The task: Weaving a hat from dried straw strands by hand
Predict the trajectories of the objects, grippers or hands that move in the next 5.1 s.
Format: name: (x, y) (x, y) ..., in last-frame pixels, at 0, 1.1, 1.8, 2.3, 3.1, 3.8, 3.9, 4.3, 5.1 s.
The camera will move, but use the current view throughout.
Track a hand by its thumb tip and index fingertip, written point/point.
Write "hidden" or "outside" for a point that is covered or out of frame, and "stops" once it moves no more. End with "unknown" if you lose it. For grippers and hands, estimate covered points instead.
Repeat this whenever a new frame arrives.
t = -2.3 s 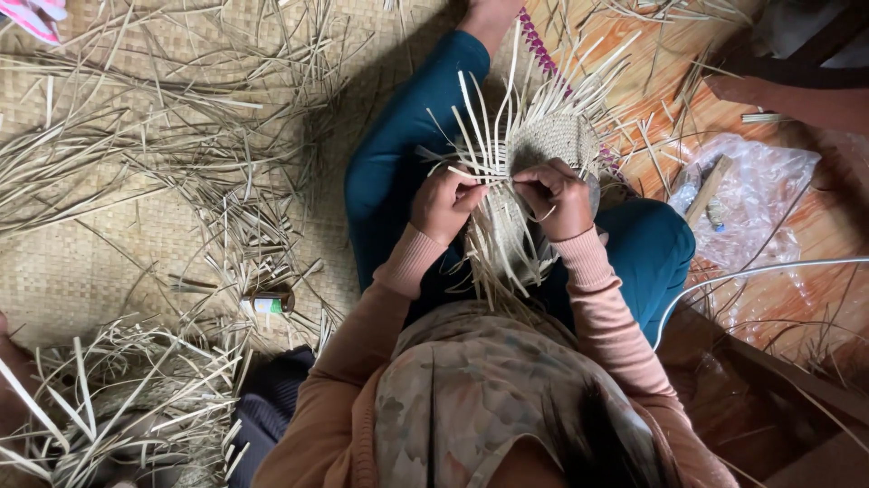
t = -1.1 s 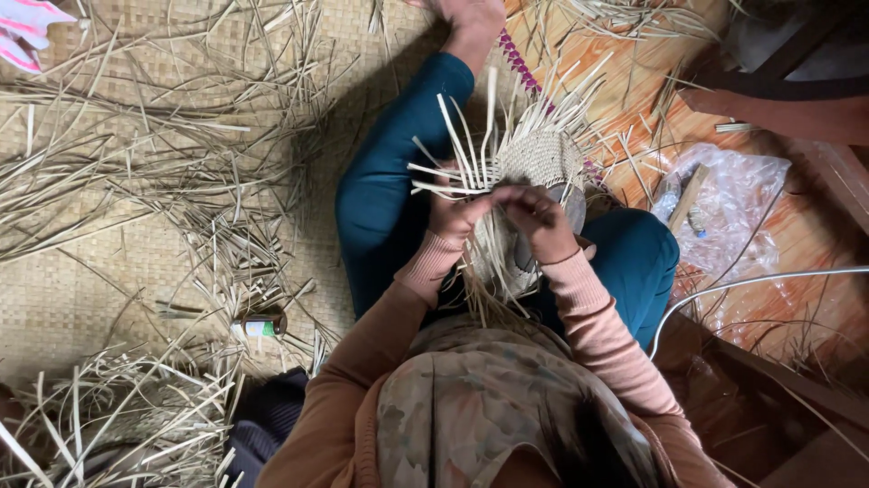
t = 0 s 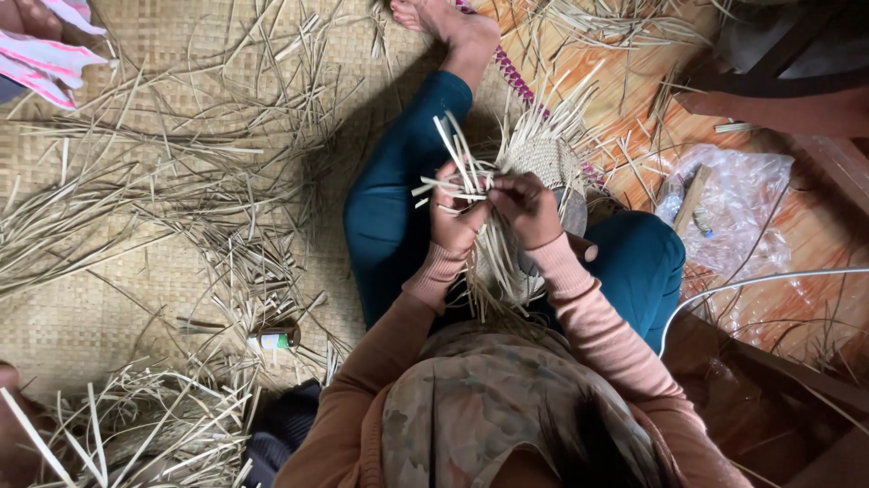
partly woven straw hat on wooden mold: (530, 203) (531, 200) (528, 203) (533, 208) (534, 209) (542, 214) (543, 213) (547, 217) (555, 236)
left hand: (497, 197)/(462, 160) (489, 203)/(478, 163) (479, 200)/(459, 169) (490, 200)/(466, 161) (503, 191)/(465, 156) (500, 195)/(472, 152) (498, 195)/(473, 153) (497, 190)/(473, 147) (474, 219)/(427, 185)
right hand: (491, 199)/(491, 190) (517, 198)/(501, 184) (495, 194)/(493, 183) (500, 191)/(501, 184) (500, 193)/(500, 185) (514, 187)/(517, 184) (513, 189)/(515, 187) (522, 192)/(517, 191) (515, 264)/(538, 244)

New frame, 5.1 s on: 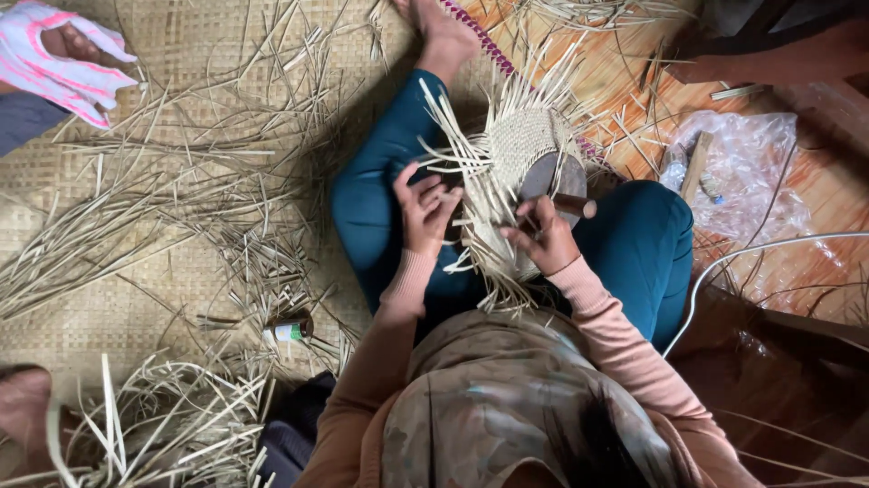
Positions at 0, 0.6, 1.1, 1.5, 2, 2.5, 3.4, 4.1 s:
partly woven straw hat on wooden mold: (523, 183) (537, 244) (558, 228) (583, 207) stops
left hand: (460, 194)/(417, 167) (450, 242)/(484, 252) (463, 219)/(479, 222) (530, 259)/(522, 248) (485, 255)/(458, 244) (512, 320)/(489, 298) (495, 340)/(498, 323) (462, 363)/(462, 361)
right hand: (502, 233)/(522, 213) (612, 182)/(595, 214) (636, 145)/(618, 178) (675, 149)/(678, 155) (732, 174)/(728, 173) (740, 159)/(740, 155) (738, 211)/(751, 206) (665, 203)/(673, 202)

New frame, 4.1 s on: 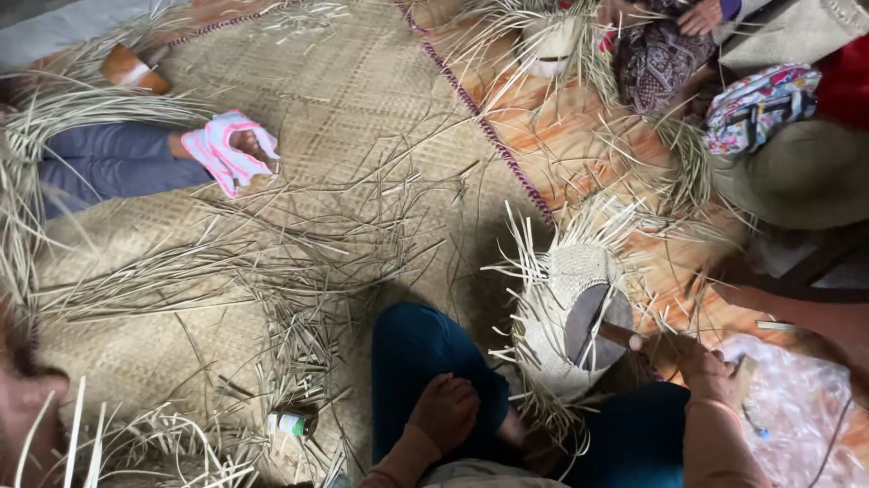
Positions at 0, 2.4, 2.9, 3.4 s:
bundle of long straw strands: hidden hidden (754, 360) (611, 323)
left hand: (475, 407)/(475, 405) (522, 361)/(530, 353) (707, 341)/(729, 288) (554, 219)/(560, 242)

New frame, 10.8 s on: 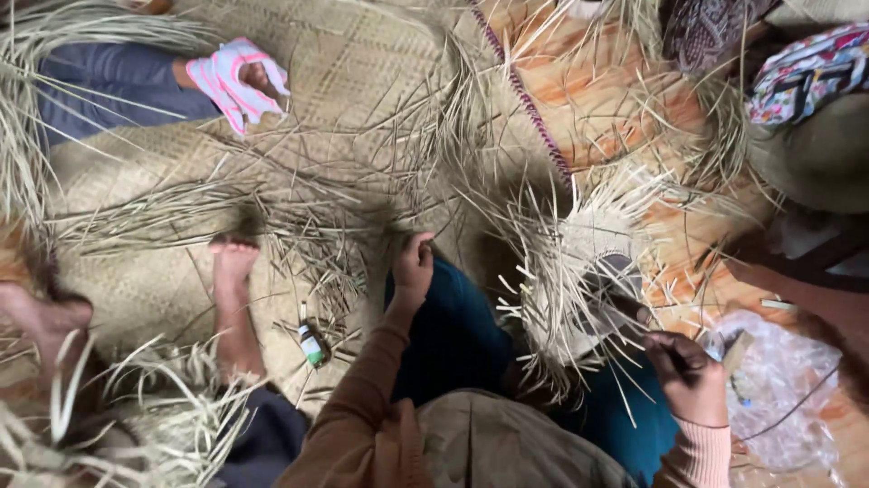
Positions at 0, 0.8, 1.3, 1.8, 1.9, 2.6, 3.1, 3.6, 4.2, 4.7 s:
partly woven straw hat on wooden mold: (584, 285) (584, 285) (584, 285) (584, 285) (584, 285) (584, 285) (607, 276) (602, 275) (591, 283) (585, 289)
single long straw strand: (627, 314) (745, 402) (678, 388) (645, 359) (601, 376) (705, 374) stops
left hand: (426, 250)/(431, 236) (693, 392)/(710, 384) (618, 347)/(613, 348) (530, 340)/(529, 341) (468, 344)/(461, 343) (497, 267)/(498, 254) (577, 242)/(572, 235) (580, 255)/(572, 242) (561, 254)/(556, 253) (557, 274)/(551, 268)
right hand: (654, 349)/(651, 339) (797, 428)/(818, 426) (864, 460)/outside (699, 404)/(704, 399) (697, 440)/(700, 437) (694, 366)/(707, 346) (654, 314)/(657, 311) (664, 275)/(651, 299) (603, 299)/(611, 292) (573, 255)/(580, 253)

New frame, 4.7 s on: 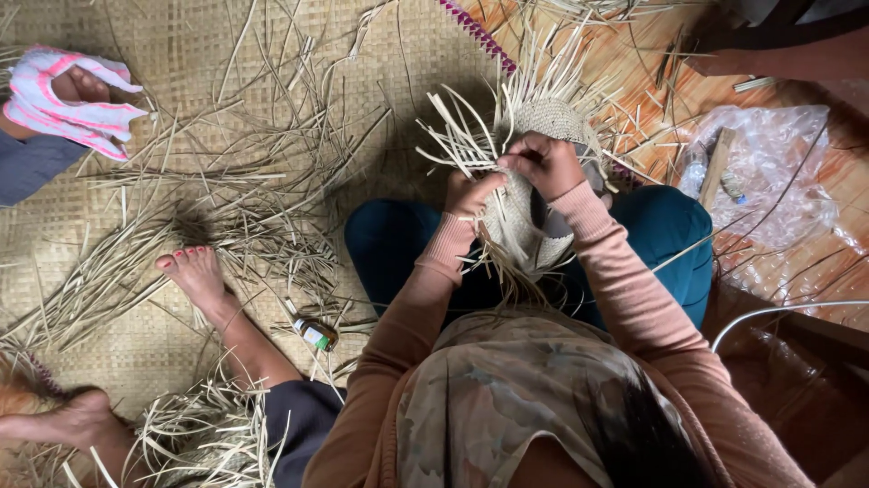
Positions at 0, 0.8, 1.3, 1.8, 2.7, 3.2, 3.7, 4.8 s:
left hand: (499, 185)/(490, 182) (502, 177)/(496, 168) (493, 167)/(488, 162) (504, 177)/(492, 162) (495, 182)/(484, 163) (499, 182)/(491, 165) (507, 170)/(494, 156) (469, 181)/(469, 180)
right hand: (501, 166)/(507, 159) (505, 169)/(503, 163) (508, 157)/(511, 154) (499, 160)/(506, 151) (508, 182)/(507, 173) (510, 174)/(506, 171) (521, 168)/(521, 161) (625, 179)/(634, 162)

